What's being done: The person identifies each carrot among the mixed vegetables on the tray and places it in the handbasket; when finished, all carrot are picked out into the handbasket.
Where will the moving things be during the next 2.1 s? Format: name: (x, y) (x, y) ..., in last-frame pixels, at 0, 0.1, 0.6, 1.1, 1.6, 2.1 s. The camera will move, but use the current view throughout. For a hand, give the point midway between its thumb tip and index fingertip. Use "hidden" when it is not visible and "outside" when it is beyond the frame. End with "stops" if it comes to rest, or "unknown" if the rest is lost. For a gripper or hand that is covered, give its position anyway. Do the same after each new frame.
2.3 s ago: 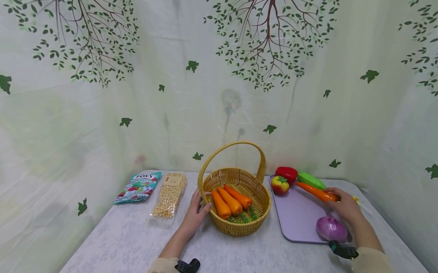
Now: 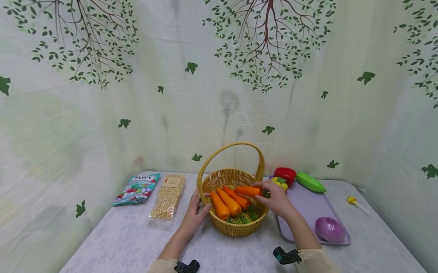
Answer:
orange carrot: (248, 191) (247, 190) (241, 188) stops
right hand: (247, 191) (246, 191) (239, 189) (238, 190) (241, 187) (250, 189)

